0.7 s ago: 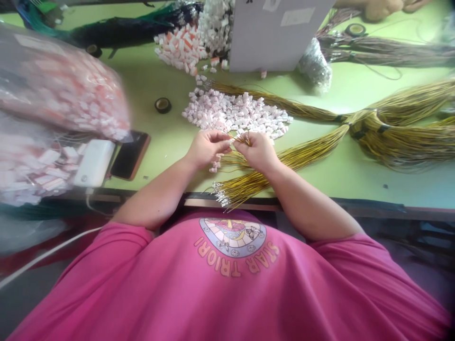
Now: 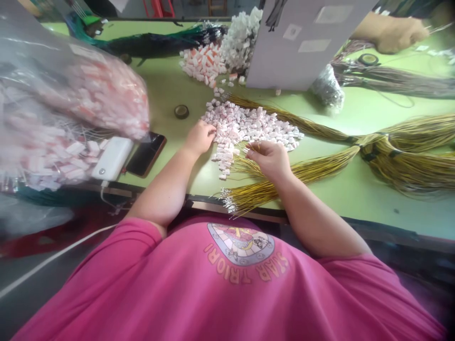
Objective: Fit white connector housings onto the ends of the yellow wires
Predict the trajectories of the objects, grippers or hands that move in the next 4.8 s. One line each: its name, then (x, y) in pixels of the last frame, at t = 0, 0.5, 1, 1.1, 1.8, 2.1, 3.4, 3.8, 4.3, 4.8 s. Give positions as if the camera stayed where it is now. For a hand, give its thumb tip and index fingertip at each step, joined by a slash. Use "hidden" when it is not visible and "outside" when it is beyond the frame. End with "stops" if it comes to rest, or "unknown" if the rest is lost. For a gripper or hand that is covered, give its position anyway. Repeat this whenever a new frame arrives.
white connector housing: hidden (231, 138) (241, 148) (241, 148) (244, 154) (245, 151) hidden hidden hidden hidden
white connector housing: hidden hidden hidden hidden hidden hidden (231, 145) (236, 150) (235, 153) (242, 157)
left hand: (213, 135)/(215, 132) (229, 143)/(231, 137) (239, 148)/(239, 143) (240, 148)/(239, 144) (249, 154)/(244, 152) (246, 154)/(244, 151) (227, 149)/(231, 144) (237, 156)/(237, 149) (240, 156)/(238, 152) (244, 162)/(242, 157)
right hand: (247, 153)/(246, 152) (248, 154)/(247, 155) (249, 154)/(251, 157) (249, 153)/(251, 157) (245, 154)/(251, 160) (246, 155)/(249, 160) (248, 156)/(245, 157) (252, 156)/(249, 156) (251, 161)/(246, 160) (246, 162)/(242, 163)

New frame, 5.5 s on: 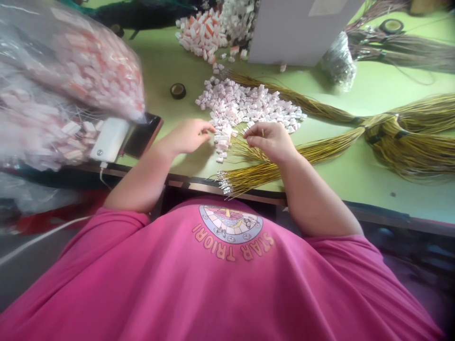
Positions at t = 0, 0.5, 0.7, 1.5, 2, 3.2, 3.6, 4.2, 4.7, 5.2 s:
left hand: (212, 140)/(215, 138) (233, 132)/(231, 127) (236, 135)/(232, 131) (239, 136)/(235, 131) (238, 138)/(236, 134) (217, 117)/(218, 108) (237, 134)/(236, 127) (240, 138)/(239, 131) (243, 136)/(243, 131) (229, 132)/(232, 129)

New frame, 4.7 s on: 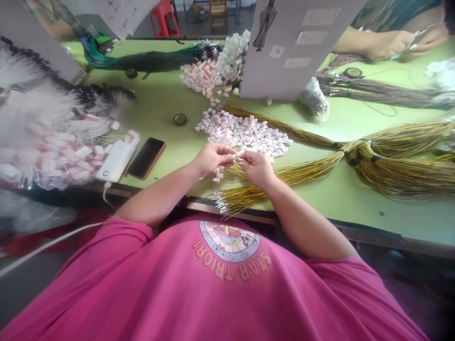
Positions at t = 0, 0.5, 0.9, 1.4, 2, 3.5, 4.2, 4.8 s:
white connector housing: hidden hidden hidden hidden hidden hidden (220, 148) (227, 160)
left hand: (237, 159)/(236, 155) (225, 156)/(227, 153) (219, 127)/(222, 117) (204, 147)/(207, 145) (220, 147)/(216, 152) (211, 148)/(211, 145) (217, 154)/(220, 147) (230, 166)/(228, 159)

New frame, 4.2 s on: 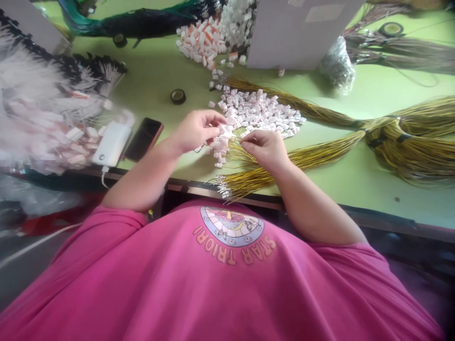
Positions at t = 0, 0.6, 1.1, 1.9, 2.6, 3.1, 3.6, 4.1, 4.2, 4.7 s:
white connector housing: (223, 127) (230, 142) (237, 146) hidden hidden hidden hidden hidden hidden hidden
left hand: (219, 134)/(223, 126) (234, 147)/(232, 140) (238, 150)/(236, 145) (197, 139)/(199, 138) (229, 142)/(229, 140) (232, 146)/(227, 143) (234, 145)/(231, 142) (221, 157)/(222, 156) (222, 151)/(222, 151) (204, 148)/(205, 148)
right hand: (242, 144)/(240, 146) (245, 147)/(242, 150) (240, 150)/(238, 154) (244, 147)/(241, 143) (240, 147)/(236, 149) (241, 150)/(236, 153) (241, 147)/(238, 150) (239, 177)/(233, 179) (239, 180)/(233, 181) (233, 179)/(231, 175)

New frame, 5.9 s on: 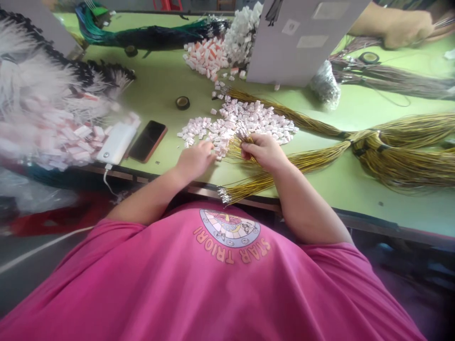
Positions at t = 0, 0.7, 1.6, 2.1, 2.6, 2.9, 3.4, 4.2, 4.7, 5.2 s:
white connector housing: hidden (227, 153) (232, 146) (233, 147) (235, 149) (233, 150) hidden hidden hidden hidden
white connector housing: hidden hidden hidden hidden hidden hidden (208, 140) (234, 150) hidden hidden
left hand: (219, 159)/(215, 155) (225, 159)/(232, 154) (235, 149)/(232, 148) (237, 151)/(233, 147) (240, 154)/(235, 152) (230, 154)/(231, 151) (208, 148)/(211, 144) (238, 155)/(232, 153) (195, 149)/(191, 144) (220, 149)/(222, 148)
right hand: (243, 145)/(247, 150) (240, 150)/(244, 146) (241, 153)/(241, 156) (240, 152)/(242, 158) (238, 153)/(240, 160) (238, 152)/(239, 157) (238, 152)/(245, 156) (236, 152)/(239, 158) (237, 150)/(244, 156) (242, 154)/(242, 156)

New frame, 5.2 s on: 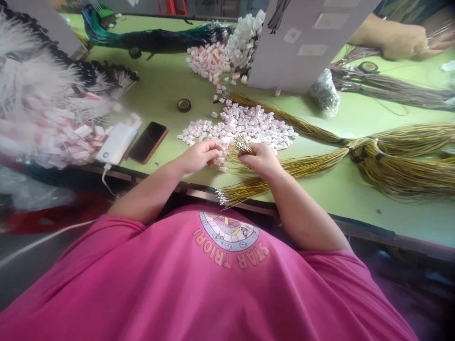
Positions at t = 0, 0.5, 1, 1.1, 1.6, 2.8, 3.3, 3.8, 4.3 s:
white connector housing: (222, 150) (230, 152) (234, 153) (235, 154) hidden hidden hidden hidden hidden
left hand: (219, 152)/(221, 152) (233, 155)/(230, 150) (238, 156)/(233, 155) (237, 157)/(233, 156) (193, 145)/(193, 145) (235, 157)/(231, 152) (241, 155)/(233, 154) (200, 147)/(200, 145) (224, 151)/(222, 151)

